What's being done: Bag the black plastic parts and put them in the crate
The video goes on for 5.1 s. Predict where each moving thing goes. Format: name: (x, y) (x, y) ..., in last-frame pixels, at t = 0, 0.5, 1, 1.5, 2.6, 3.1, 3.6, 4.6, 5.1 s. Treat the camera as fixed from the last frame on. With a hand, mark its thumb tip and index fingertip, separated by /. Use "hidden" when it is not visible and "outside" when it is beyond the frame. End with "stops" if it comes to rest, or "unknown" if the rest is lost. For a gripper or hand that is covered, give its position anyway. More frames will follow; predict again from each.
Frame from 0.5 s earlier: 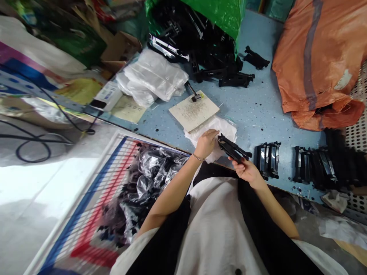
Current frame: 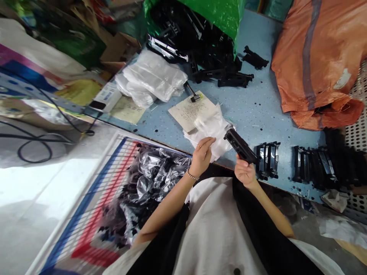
black plastic part: (241, 146) (235, 149) (191, 154) hidden hidden hidden hidden hidden hidden
black plastic part: (262, 160) (262, 160) (262, 160) (254, 158) (237, 140) (175, 161) hidden hidden hidden
black plastic part: (274, 160) (274, 160) (274, 160) (274, 160) (274, 160) (274, 160) (263, 147) (236, 142) (161, 164)
clear plastic bag: (214, 131) (221, 138) (190, 151) hidden hidden hidden hidden hidden hidden
clear plastic bag: hidden hidden (212, 139) (212, 139) (226, 135) (162, 163) hidden hidden hidden
clear plastic bag: hidden hidden hidden hidden hidden (213, 139) (213, 139) (225, 136) (156, 161)
left hand: (210, 149)/(219, 141) (217, 151)/(222, 136) (202, 177)/(209, 167) (163, 167)/(159, 173) (224, 150)/(236, 143) (193, 173)/(197, 167) unknown
right hand: (240, 157)/(235, 156) (235, 160)/(226, 161) (238, 165)/(233, 158) (256, 154)/(252, 150) (234, 155)/(234, 158) (259, 154)/(255, 150) (260, 156)/(253, 153) (236, 155)/(234, 158) (236, 160)/(231, 154)

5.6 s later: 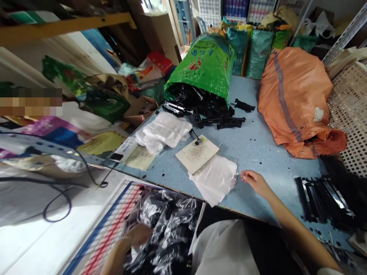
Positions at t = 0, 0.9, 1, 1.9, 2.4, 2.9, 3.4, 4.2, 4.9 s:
black plastic part: hidden (250, 137) (232, 141) (261, 172) (255, 169) (262, 192) (271, 186) stops
black plastic part: hidden (260, 142) (264, 142) (274, 146) (274, 146) (268, 145) (266, 167) (255, 188) (260, 189)
black plastic part: hidden hidden (242, 136) (239, 142) (239, 142) (239, 142) (239, 142) (233, 144) (256, 161)
right hand: (243, 174)/(240, 173) (264, 147)/(262, 141) (269, 150)/(266, 143) (271, 159)/(269, 167) (254, 193)/(257, 191) (266, 144)/(265, 146) (273, 152)/(267, 159) (240, 145)/(236, 140) (261, 157)/(261, 157)

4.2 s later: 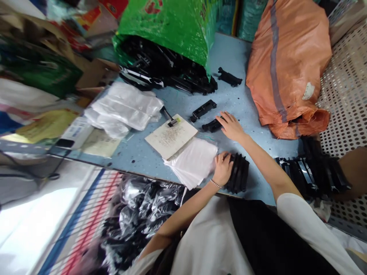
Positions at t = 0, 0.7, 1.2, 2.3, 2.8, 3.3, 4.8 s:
black plastic part: (213, 125) (230, 147) (228, 152) (225, 154) (229, 170) stops
black plastic part: (204, 110) (204, 110) (204, 110) (204, 110) (203, 110) (208, 137) hidden
left hand: (232, 161)/(231, 154) (235, 149)/(225, 133) (233, 152)/(228, 140) (228, 145)/(226, 138) (227, 163)/(227, 155) (208, 141)/(206, 130) unknown
right hand: (220, 127)/(217, 121) (238, 143)/(240, 141) (237, 149)/(239, 148) (222, 181)/(229, 175) (217, 116)/(210, 110) (212, 132)/(213, 143) (232, 92)/(231, 85)

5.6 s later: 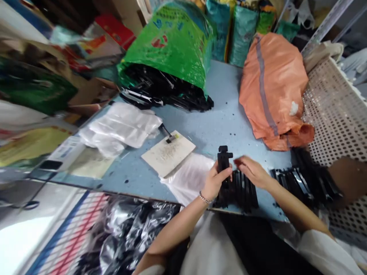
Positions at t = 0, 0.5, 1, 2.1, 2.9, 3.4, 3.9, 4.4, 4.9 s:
black plastic part: (251, 193) (251, 193) (249, 189) (259, 181) stops
black plastic part: (225, 195) (225, 195) (225, 195) (225, 195) (225, 195) (225, 195) (231, 182) (230, 184) (214, 194)
black plastic part: (224, 167) (214, 179) (212, 179) (227, 176) (210, 185) (137, 237) hidden hidden hidden
clear plastic bag: (189, 179) (189, 179) (189, 179) (192, 175) (196, 183) (127, 240) hidden hidden hidden
left hand: (232, 168)/(230, 164) (221, 187)/(225, 181) (222, 182)/(218, 179) (205, 182)/(206, 182) (192, 198)/(203, 185) (151, 256)/(157, 242) unknown
right hand: (236, 172)/(233, 171) (222, 217)/(225, 204) (240, 194)/(241, 183) (234, 207)/(236, 193) (215, 196)/(208, 207) (219, 196)/(220, 190) (231, 193)/(239, 189) (233, 197)/(238, 197) (219, 201)/(214, 208)

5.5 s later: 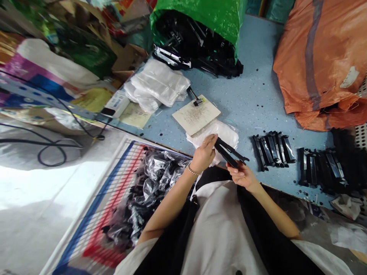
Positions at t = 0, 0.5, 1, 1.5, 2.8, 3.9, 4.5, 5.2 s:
black plastic part: (279, 148) (279, 148) (279, 148) (279, 148) (265, 146) (242, 152) (238, 157) (242, 155)
black plastic part: (263, 152) (263, 152) (258, 154) (252, 154) hidden hidden hidden hidden
black plastic part: (231, 154) (190, 162) hidden hidden hidden hidden hidden hidden
clear plastic bag: (217, 141) (187, 160) hidden hidden hidden hidden hidden hidden
left hand: (212, 151)/(219, 137) (197, 183)/(201, 177) (184, 157)/(184, 160) (219, 142)/(218, 142) (154, 177)/(149, 182) (223, 147)/(221, 142) (220, 145)/(218, 144) (209, 144)/(217, 134)
right hand: (233, 159)/(228, 165) (247, 163)/(245, 157) (262, 162)/(265, 156) (253, 165)/(252, 164) (267, 152)/(266, 146) (244, 160)/(244, 165) (245, 169)/(240, 167) (246, 166)/(240, 163)

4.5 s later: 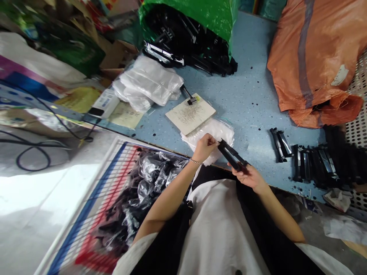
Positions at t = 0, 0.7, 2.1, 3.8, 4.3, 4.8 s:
green woven sack: (189, 25) (189, 25) (189, 25) (189, 25) (189, 25) outside
left hand: (216, 144)/(213, 143) (204, 143)/(212, 133) unknown
right hand: (241, 167)/(236, 165) (242, 164)/(236, 162) (278, 153)/(279, 151) (241, 160)/(238, 157) (240, 119)/(239, 115) (228, 51)/(230, 43)

